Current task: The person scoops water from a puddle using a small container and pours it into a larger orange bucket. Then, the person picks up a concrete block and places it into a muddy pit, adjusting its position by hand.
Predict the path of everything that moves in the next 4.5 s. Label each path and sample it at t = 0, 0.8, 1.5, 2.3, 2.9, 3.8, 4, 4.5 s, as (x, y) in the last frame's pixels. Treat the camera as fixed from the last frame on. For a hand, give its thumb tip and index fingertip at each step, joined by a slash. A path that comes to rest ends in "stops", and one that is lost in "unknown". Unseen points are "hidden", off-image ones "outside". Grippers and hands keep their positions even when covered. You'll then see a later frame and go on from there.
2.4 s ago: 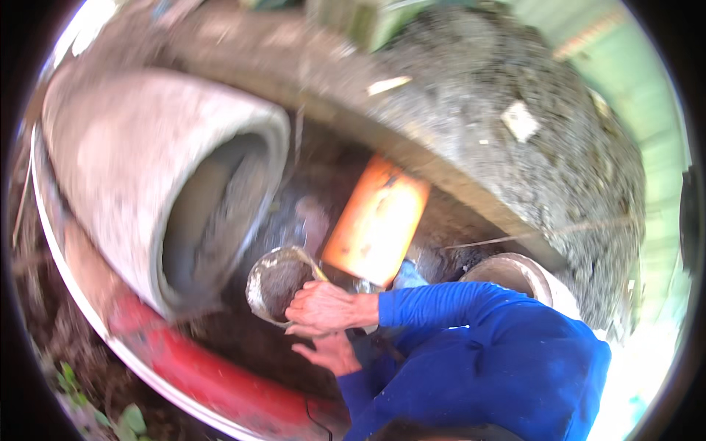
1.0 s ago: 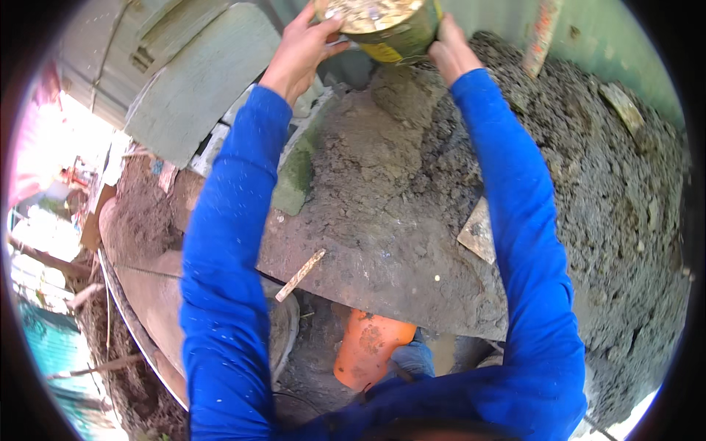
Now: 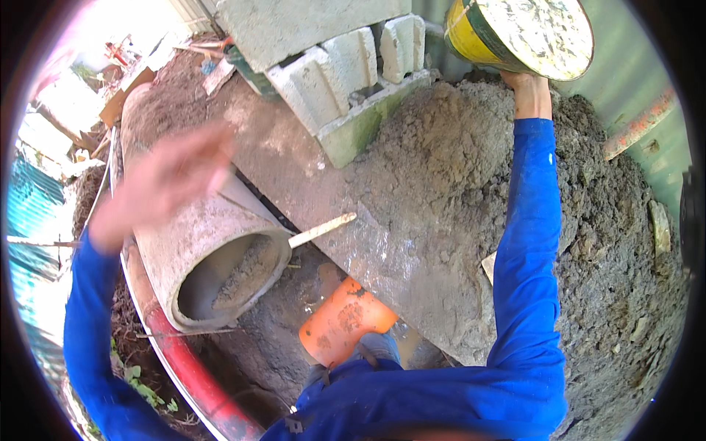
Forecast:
green and yellow paint can: (516, 35) (484, 9) (447, 123) (263, 358) (332, 356) (300, 346) (303, 349) (303, 354)
left hand: (247, 139)/(268, 95) outside/(282, 440) (274, 424)/(266, 421) (286, 383)/(300, 380) (335, 366)/(347, 361) (304, 353)/(312, 350) (306, 357)/(314, 356) (306, 363)/(314, 363)
right hand: (530, 24)/(510, 13) (489, 10)/outside (477, 83)/(458, 81) (247, 346)/(253, 342) (326, 359)/(320, 353) (294, 350)/(290, 346) (296, 353)/(293, 348) (293, 357)/(290, 351)

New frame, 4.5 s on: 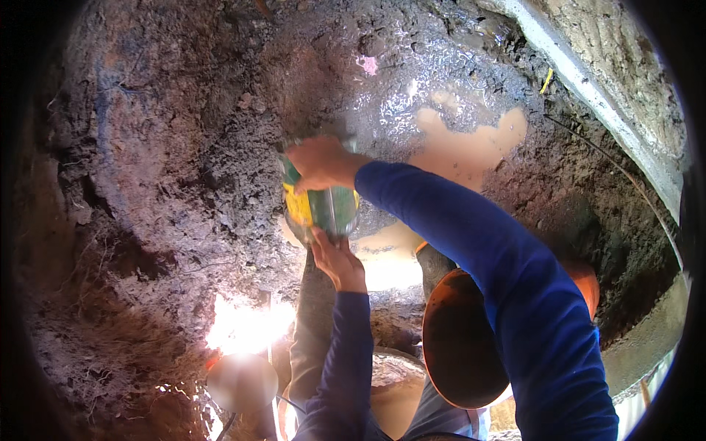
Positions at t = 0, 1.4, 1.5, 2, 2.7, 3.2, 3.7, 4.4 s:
green and yellow paint can: (321, 198) (492, 107) (487, 124) (303, 239) (307, 177) (317, 84) (420, 74) (514, 197)
left hand: (311, 227)/(315, 221) (458, 114)/(449, 119) (433, 137)/(436, 145) (315, 268)/(326, 260) (323, 210)/(334, 199) (318, 127)/(330, 126) (386, 101)/(386, 112) (413, 236)/(413, 209)
right hand: (295, 189)/(296, 157) (506, 128)/(518, 121) (495, 141)/(513, 133) (311, 248)/(300, 222) (307, 165)/(298, 137) (345, 69)/(341, 50) (448, 82)/(453, 67) (526, 267)/(551, 237)

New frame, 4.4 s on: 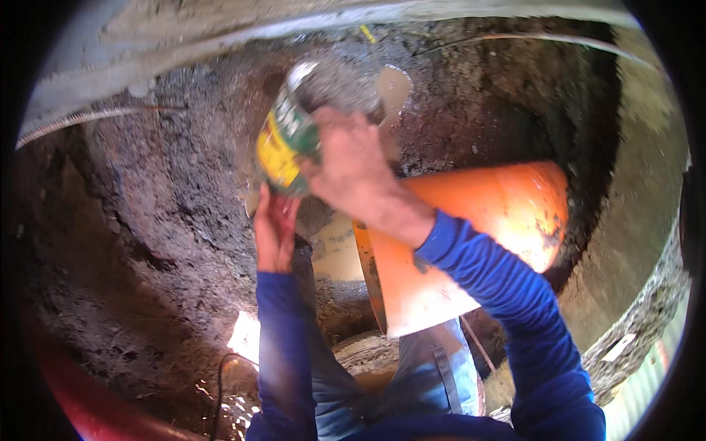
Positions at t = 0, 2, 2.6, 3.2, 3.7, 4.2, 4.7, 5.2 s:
green and yellow paint can: (306, 127) hidden hidden hidden (601, 440) (606, 418) (621, 363) (621, 364)

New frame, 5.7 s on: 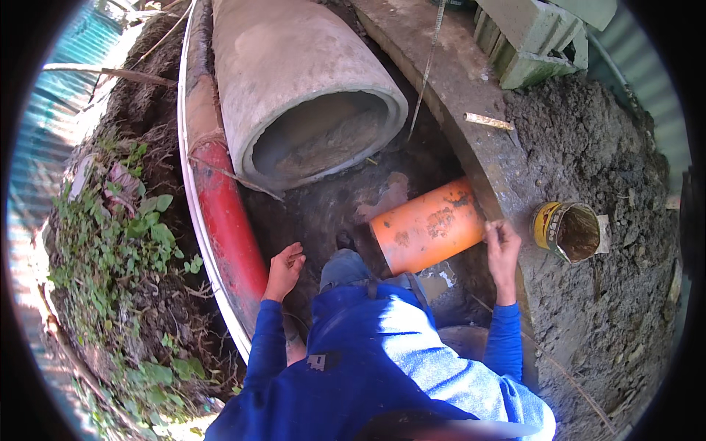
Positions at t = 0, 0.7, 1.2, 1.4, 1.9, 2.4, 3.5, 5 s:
wooden-handled trowel: (504, 126) (504, 126) (504, 126) (504, 126) (504, 126) (504, 121) (538, 124) (343, 306)
left hand: (303, 258)/(300, 244) (297, 205)/(301, 196) (302, 175)/(307, 165) (347, 166)/(353, 155) (485, 100)/(481, 95) (490, 128)/(484, 121) (508, 105)/(506, 122) (438, 224)/(448, 221)
right hand: (489, 224)/(489, 232) (435, 305)/(437, 310) (394, 321)/(390, 323) (403, 322)/(397, 324) (397, 318)/(391, 320) (336, 312)/(329, 311) (347, 305)/(350, 305) (348, 304)/(339, 299)

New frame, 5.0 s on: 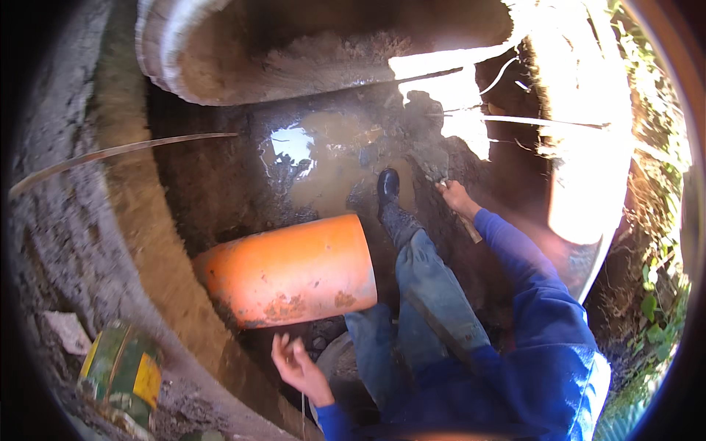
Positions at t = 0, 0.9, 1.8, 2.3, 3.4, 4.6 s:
wooden-handled trowel: (443, 185) (432, 162) (426, 157) (422, 169) (399, 145) (397, 121)
left hand: (299, 347)/(281, 339) (274, 230)/(249, 233) (281, 245)/(261, 240) (278, 248)/(260, 242) stops
right hand: (435, 184)/(442, 190) (428, 163)/(432, 169) (422, 155)/(426, 162) (416, 169)/(419, 176) (396, 145)/(401, 149) (398, 127)/(403, 125)

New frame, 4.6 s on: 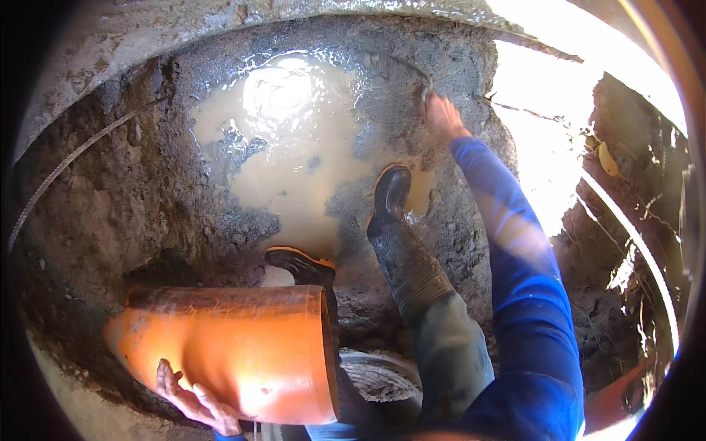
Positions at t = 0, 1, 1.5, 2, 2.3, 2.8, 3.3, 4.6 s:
wooden-handled trowel: (426, 94) (444, 144) (454, 190) (378, 160) (396, 158) (339, 129) (405, 190) (290, 197)
left hand: (193, 387)/(164, 364) (191, 384)/(163, 361) (181, 401)/(152, 381) (171, 401)/(139, 382) (175, 402)/(141, 384) stops
right hand: (423, 102)/(433, 100) (438, 154)/(445, 152) (441, 184)/(441, 193) (366, 155)/(367, 166) (383, 154)/(385, 162) (325, 131)/(332, 135) (406, 169)/(400, 174) (286, 210)/(297, 204)

